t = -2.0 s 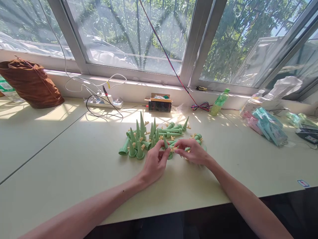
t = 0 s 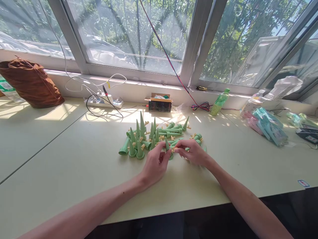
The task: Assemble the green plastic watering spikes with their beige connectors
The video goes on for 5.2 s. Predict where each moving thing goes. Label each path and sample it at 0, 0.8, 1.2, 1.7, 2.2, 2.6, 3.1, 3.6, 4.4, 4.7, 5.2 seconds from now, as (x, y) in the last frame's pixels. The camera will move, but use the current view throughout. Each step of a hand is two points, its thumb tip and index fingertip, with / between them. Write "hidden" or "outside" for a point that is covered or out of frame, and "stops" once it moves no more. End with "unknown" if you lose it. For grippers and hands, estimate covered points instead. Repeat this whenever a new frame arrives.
green plastic watering spike: (168, 148) (169, 148) (169, 146) (168, 149) (171, 155) (174, 154) (179, 147) (194, 131) (189, 130) stops
beige connector: (173, 150) (174, 150) (175, 151) (173, 157) (175, 153) (176, 153) hidden hidden hidden hidden (194, 127)
left hand: (171, 150)/(170, 151) (173, 152)/(172, 147) (173, 150)/(172, 143) (171, 146)/(173, 145) (171, 150)/(168, 155) (173, 154)/(172, 153) (177, 164)/(169, 172) (178, 165)/(171, 173) (178, 166)/(172, 175) (177, 166)/(170, 174) (178, 167)/(170, 176)
right hand: (174, 150)/(177, 153) (174, 149)/(177, 152) (173, 152)/(174, 153) (170, 159)/(175, 160) (173, 148)/(173, 146) (178, 144)/(179, 149) (184, 136)/(185, 140) (201, 124)/(200, 127) (190, 124)/(190, 126) (190, 125)/(189, 125) (196, 125)/(195, 123)

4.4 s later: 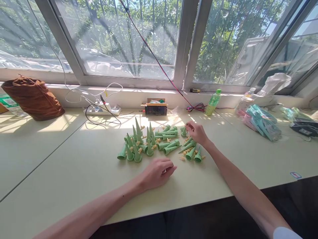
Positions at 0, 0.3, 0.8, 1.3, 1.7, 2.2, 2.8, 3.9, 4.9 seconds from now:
green plastic watering spike: (166, 129) (166, 129) (166, 129) (166, 129) (166, 129) (166, 133) (167, 134) (164, 137) (154, 146)
left hand: (175, 167)/(169, 176) (174, 167)/(169, 175) (175, 168)/(167, 177) (176, 170)/(168, 179) (177, 170)/(168, 178) (177, 171)/(169, 179) (177, 171)/(169, 179) (169, 154)/(169, 154) (162, 149)/(162, 150)
right hand: (186, 126)/(186, 128) (186, 127)/(185, 127) (190, 126)/(190, 124) (177, 132)/(175, 132) (171, 125)/(165, 127) (169, 129)/(166, 131) (171, 130)/(169, 133) (170, 139)/(170, 138) (178, 141)/(176, 141)

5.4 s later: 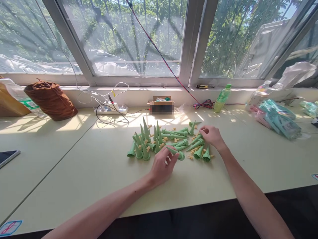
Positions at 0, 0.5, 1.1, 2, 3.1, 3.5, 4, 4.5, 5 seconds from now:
green plastic watering spike: (176, 153) (177, 154) (178, 155) (179, 156) (179, 157) (179, 157) (174, 150) (168, 146) (169, 146)
beige connector: hidden hidden hidden (197, 132) (194, 134) (194, 131) (182, 137) (177, 140) (175, 143)
left hand: (177, 154)/(177, 155) (178, 155)/(178, 157) (179, 155)/(178, 157) (179, 156)/(178, 159) (181, 157)/(179, 160) (181, 157)/(179, 160) (176, 152)/(176, 151) (169, 146)/(171, 150) (169, 145)/(170, 150)
right hand: (200, 131)/(199, 132) (196, 133)/(198, 135) (197, 135)/(196, 135) (197, 133)/(197, 132) (194, 137)/(195, 136) (194, 131)/(196, 131) (183, 140)/(181, 136) (182, 141)/(176, 141) (179, 144)/(173, 147)

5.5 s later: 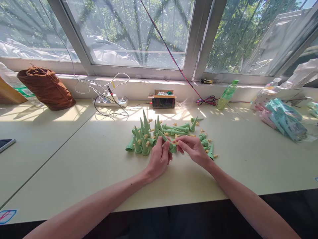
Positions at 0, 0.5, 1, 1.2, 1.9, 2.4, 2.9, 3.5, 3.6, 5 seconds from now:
green plastic watering spike: (168, 143) (168, 143) (169, 144) (169, 144) (170, 144) (173, 145) (179, 142) (177, 152) (177, 151) (178, 148)
beige connector: (174, 141) (175, 143) (176, 143) (176, 143) (175, 141) (178, 144) (182, 137) (178, 144) (178, 143) (182, 148)
left hand: (169, 142)/(170, 146) (170, 142)/(170, 146) (171, 142)/(170, 147) (170, 142)/(170, 147) (172, 144)/(170, 148) (176, 149)/(177, 147) (174, 147)/(171, 142) (174, 147)/(171, 140) (173, 148)/(172, 140) (175, 152)/(181, 141)
right hand: (179, 142)/(174, 145) (178, 144)/(176, 145) (179, 140)/(178, 144) (179, 140)/(178, 145) (177, 141)/(178, 146) (177, 140)/(182, 150) (184, 134)/(184, 142) (180, 140)/(181, 146) (179, 139)/(181, 146) (186, 146)/(184, 156)

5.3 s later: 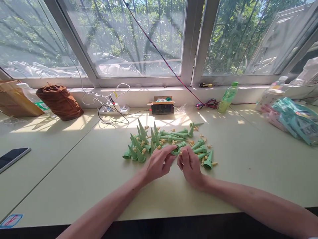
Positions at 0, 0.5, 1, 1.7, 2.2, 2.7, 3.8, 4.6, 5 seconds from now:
left hand: (172, 156)/(177, 149) (176, 155)/(179, 147) (174, 154)/(176, 145) (172, 150)/(172, 160) (179, 156)/(180, 153) (175, 151)/(179, 145) (175, 152)/(174, 159) (176, 154)/(181, 149) (169, 148)/(173, 160)
right hand: (183, 151)/(181, 160) (187, 149)/(187, 158) (186, 147)/(189, 159) (182, 148)/(182, 153) (183, 145)/(183, 151) (181, 145)/(181, 146) (185, 145)/(185, 151) (185, 146)/(188, 156) (187, 146)/(187, 152)

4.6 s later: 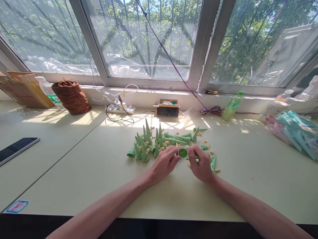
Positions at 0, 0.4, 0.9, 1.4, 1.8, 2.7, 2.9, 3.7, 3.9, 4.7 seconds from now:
left hand: (180, 156)/(185, 151) (174, 149)/(176, 161) (181, 157)/(181, 157) (182, 159)/(186, 150) (180, 156)/(186, 145) (178, 149)/(177, 145) (179, 150)/(174, 158) (182, 157)/(180, 150) (181, 157)/(182, 149) (175, 150)/(174, 166)
right hand: (190, 149)/(192, 159) (192, 149)/(191, 155) (189, 150)/(189, 155) (188, 149)/(189, 156) (187, 147)/(187, 153) (193, 146)/(192, 153) (188, 149)/(188, 155) (189, 149)/(191, 158) (189, 149)/(194, 160) (187, 151)/(187, 159)

